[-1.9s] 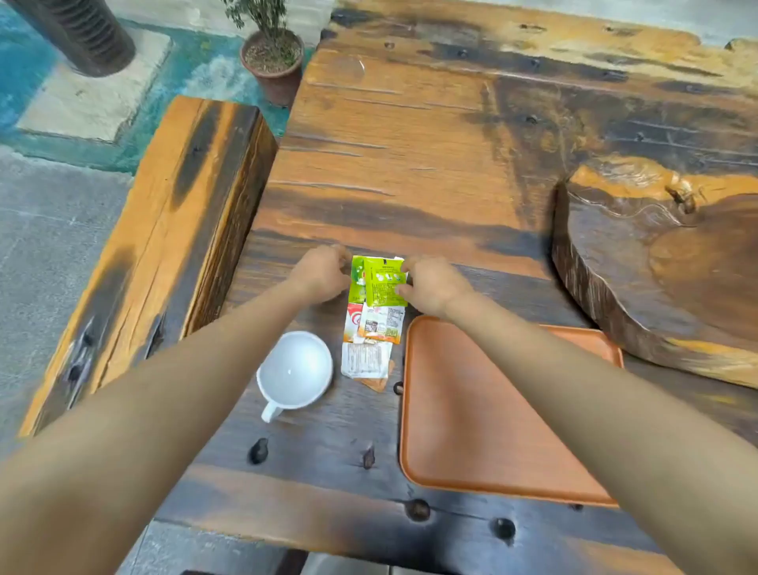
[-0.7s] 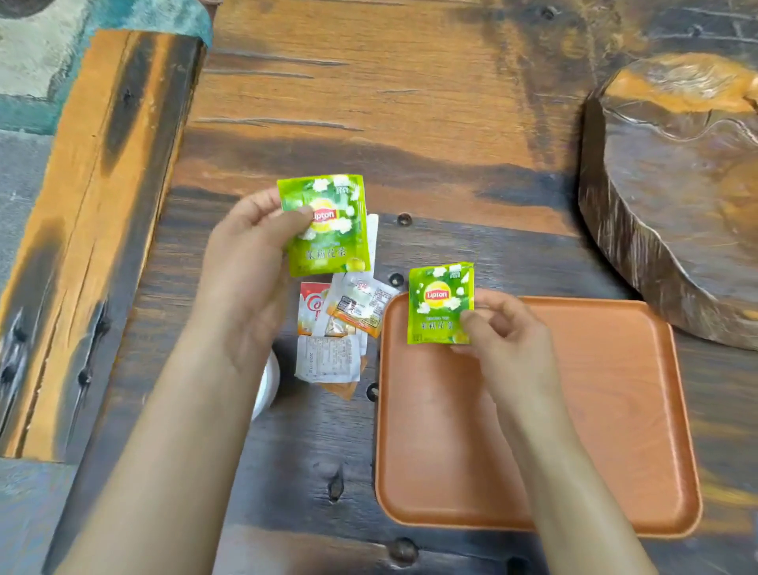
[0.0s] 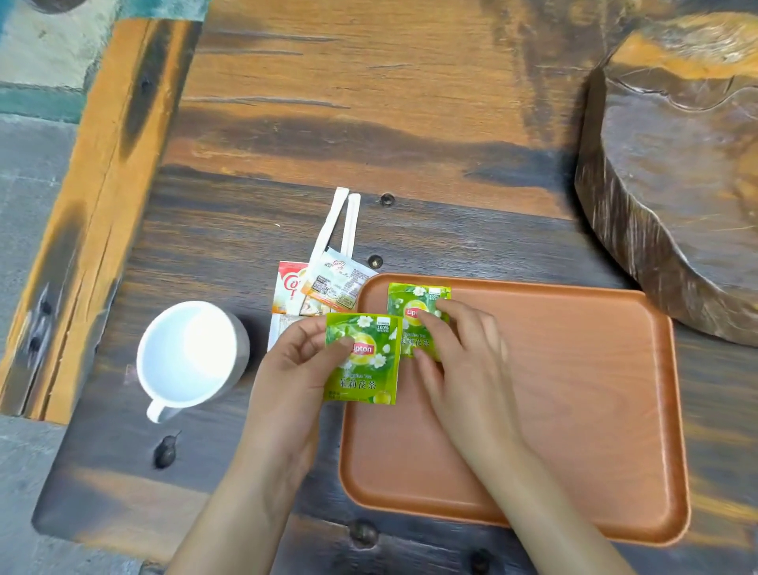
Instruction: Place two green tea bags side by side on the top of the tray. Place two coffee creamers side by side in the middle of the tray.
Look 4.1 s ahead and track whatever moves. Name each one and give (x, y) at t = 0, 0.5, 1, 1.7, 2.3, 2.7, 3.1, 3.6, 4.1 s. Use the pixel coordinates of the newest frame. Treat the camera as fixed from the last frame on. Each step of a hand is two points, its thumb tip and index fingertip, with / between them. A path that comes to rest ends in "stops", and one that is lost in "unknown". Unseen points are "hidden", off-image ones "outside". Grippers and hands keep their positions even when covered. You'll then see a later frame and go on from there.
green Lipton tea bag: (417, 315) (421, 297) (418, 314) (415, 314) (413, 315) stops
green Lipton tea bag: (362, 357) (412, 352) (477, 329) (466, 322) (464, 321) (465, 320) (467, 319) stops
left hand: (353, 340)/(352, 325) (402, 332)/(405, 316) (411, 344)/(417, 308) (414, 343)/(415, 312) (416, 342)/(415, 312) (414, 343)/(415, 312) (400, 322)/(404, 289) (292, 284)/(286, 255) (294, 281)/(285, 261)
right hand: (419, 357)/(422, 316) (437, 350)/(450, 310) (500, 324)/(511, 287) (458, 351)/(463, 305) (457, 348)/(464, 300) (459, 346)/(454, 292) (457, 333)/(461, 287) (321, 287)/(339, 253) (321, 292)/(325, 247)

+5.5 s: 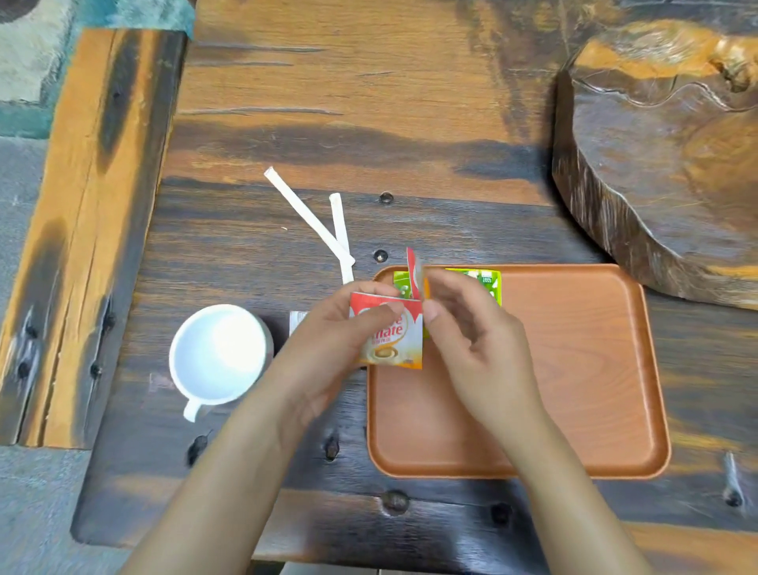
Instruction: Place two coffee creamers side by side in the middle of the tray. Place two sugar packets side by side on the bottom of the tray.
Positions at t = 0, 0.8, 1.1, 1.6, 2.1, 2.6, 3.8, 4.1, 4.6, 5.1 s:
Coffee-mate creamer packet: (416, 274) (465, 351) (450, 381) (429, 381) (420, 378) hidden (430, 377) (427, 377) (424, 377) (420, 377)
Coffee-mate creamer packet: (388, 331) (416, 372) (372, 369) (357, 358) (360, 367) (433, 379) (474, 380) (473, 379) (483, 379) (483, 379)
brown and white sugar packet: (333, 358) (333, 358) (333, 358) (333, 358) (333, 358) (333, 358) (333, 358) (333, 358) (333, 358) (335, 306)
brown and white sugar packet: (297, 321) (297, 321) (297, 321) (297, 321) (297, 321) (297, 321) (297, 321) (297, 321) (332, 333) (296, 282)
left hand: (402, 308)/(406, 296) (434, 356)/(440, 342) (381, 349)/(388, 333) (362, 340)/(371, 323) (366, 349)/(376, 334) (428, 361)/(436, 340) (425, 396)/(433, 368) (424, 389)/(429, 362) (324, 320)/(319, 299) (313, 278)/(301, 280)
right hand: (419, 303)/(413, 277) (473, 343)/(477, 328) (466, 379)/(474, 379) (437, 395)/(444, 368) (423, 390)/(432, 362) (448, 382)/(457, 355) (465, 399)/(467, 369) (466, 397)/(470, 366) (358, 344)/(360, 321) (332, 299)/(327, 294)

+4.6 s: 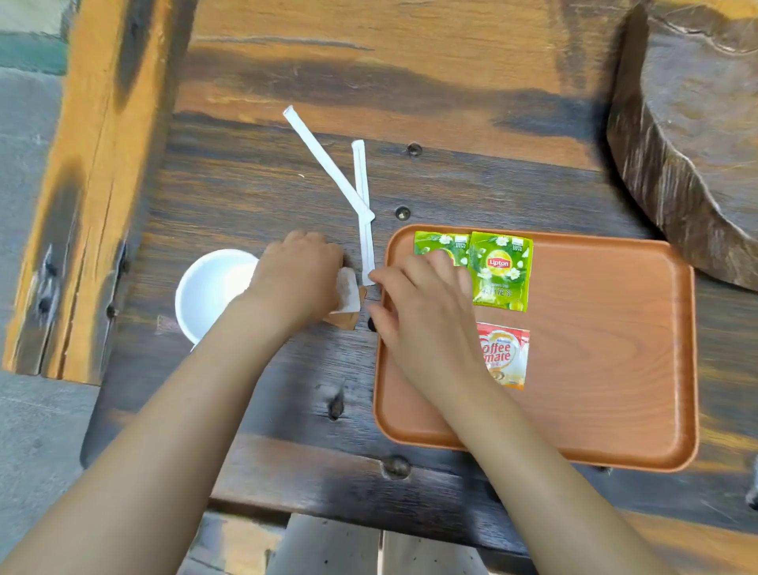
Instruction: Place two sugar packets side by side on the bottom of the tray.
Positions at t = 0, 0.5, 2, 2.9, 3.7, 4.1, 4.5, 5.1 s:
brown and white sugar packet: (345, 319) (351, 261) (420, 414) (444, 419) (441, 419) (439, 418) (441, 414) (443, 413)
brown and white sugar packet: (346, 290) (300, 226) (382, 283) (497, 379) (535, 440) (490, 419) (487, 420) (477, 417)
left hand: (338, 277)/(335, 254) (330, 227)/(317, 229) (388, 269)/(401, 253) (450, 361)/(472, 328) (521, 418)/(545, 391) (435, 422)/(440, 402) (430, 424)/(435, 402) (430, 418)/(436, 397)
right hand: (372, 303)/(376, 280) (349, 252)/(343, 247) (431, 416)/(419, 394) (499, 381)/(501, 360) (515, 415)/(523, 381) (498, 419)/(515, 421) (512, 429)/(509, 416) (476, 424)/(472, 402)

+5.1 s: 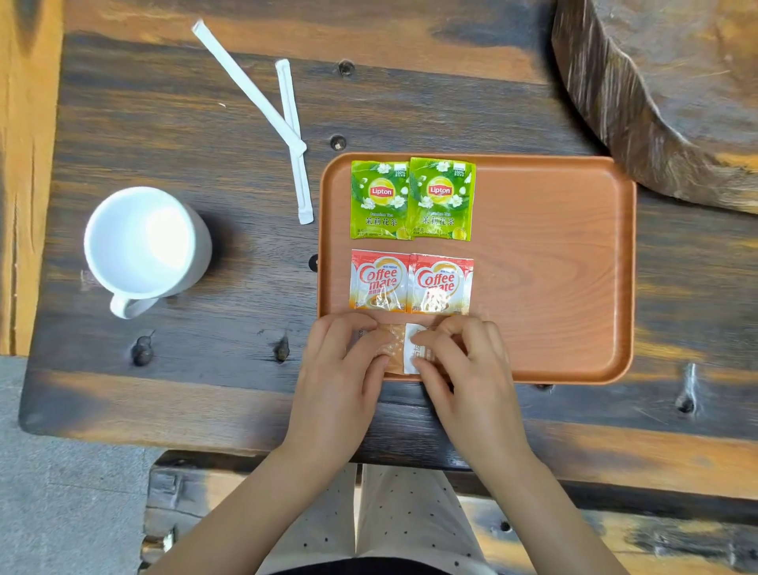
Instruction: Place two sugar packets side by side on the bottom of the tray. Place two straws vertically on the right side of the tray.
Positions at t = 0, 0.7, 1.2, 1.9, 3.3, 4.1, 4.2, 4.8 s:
paper-wrapped straw: (249, 87) (249, 87) (267, 108) (249, 112) (504, 293) (488, 285) (491, 272) (487, 272)
paper-wrapped straw: (295, 142) (295, 142) (310, 157) (296, 112) (555, 292) (537, 289) (533, 280) (540, 276)
left hand: (377, 353)/(382, 333) (244, 98)/(248, 84) (222, 41)/(181, 25) (243, 37)/(217, 11) (544, 249)/(545, 236) (518, 276)/(514, 239) (512, 299)/(513, 262) (504, 306)/(513, 266)
right hand: (422, 355)/(418, 334) (332, 119)/(332, 128) (283, 84)/(313, 50) (290, 34)/(281, 21) (586, 236)/(606, 236) (570, 282)/(577, 266) (563, 295)/(568, 278) (588, 299)/(585, 280)

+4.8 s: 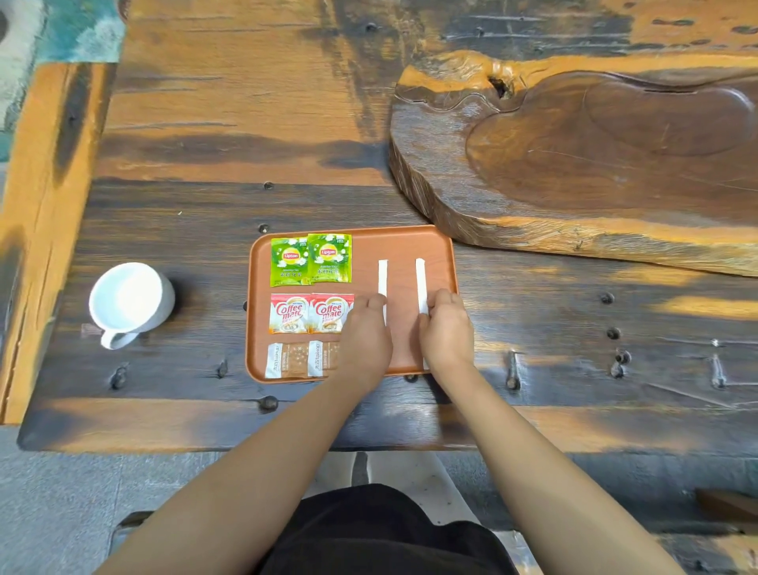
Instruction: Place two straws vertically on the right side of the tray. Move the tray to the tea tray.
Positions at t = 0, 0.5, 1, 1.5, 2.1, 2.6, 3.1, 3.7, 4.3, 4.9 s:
paper-wrapped straw: (383, 308) (383, 311) (681, 158) stops
paper-wrapped straw: (423, 308) (423, 311) (720, 164) stops
orange-brown plastic tray: (353, 303) (353, 303) (357, 304) (356, 307) (368, 310) (406, 277) (475, 241) (563, 201) (592, 187) (593, 180)
left hand: (374, 323)/(382, 297) (379, 319)/(379, 292) (247, 310)/(247, 302) (243, 322)/(258, 308) (251, 331)/(269, 311) (281, 277)/(302, 261) (347, 222)/(362, 209) (480, 174)/(483, 164) (533, 151)/(532, 141) (545, 136)/(532, 126)
right hand: (429, 313)/(430, 302) (430, 305)/(433, 297) (453, 302)/(456, 294) (459, 315)/(457, 304) (477, 324)/(475, 314) (524, 312)/(524, 305) (603, 272)/(602, 265) (717, 199)/(706, 189) (756, 167)/(749, 162) outside/(756, 153)

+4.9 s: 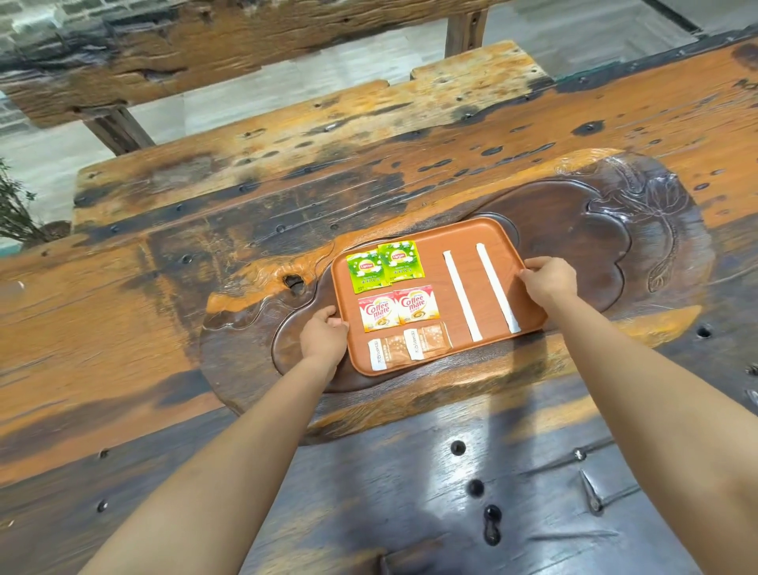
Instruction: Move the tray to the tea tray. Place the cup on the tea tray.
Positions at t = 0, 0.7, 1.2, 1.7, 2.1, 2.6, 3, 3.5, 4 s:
orange-brown plastic tray: (437, 296) (453, 268) stops
white cup: outside outside outside outside outside (167, 429) (275, 351) (307, 328) (303, 329)
left hand: (337, 319)/(332, 307) (224, 475)/(240, 463) outside outside outside (131, 495)/(148, 495) (237, 391)/(242, 399) (267, 354)/(272, 364) (260, 355)/(269, 355)
right hand: (525, 268)/(525, 264) (312, 436)/(303, 442) (177, 551)/(183, 508) (179, 548)/(186, 492) (206, 550)/(198, 503) (324, 519)/(316, 474) (350, 500)/(348, 459) stops

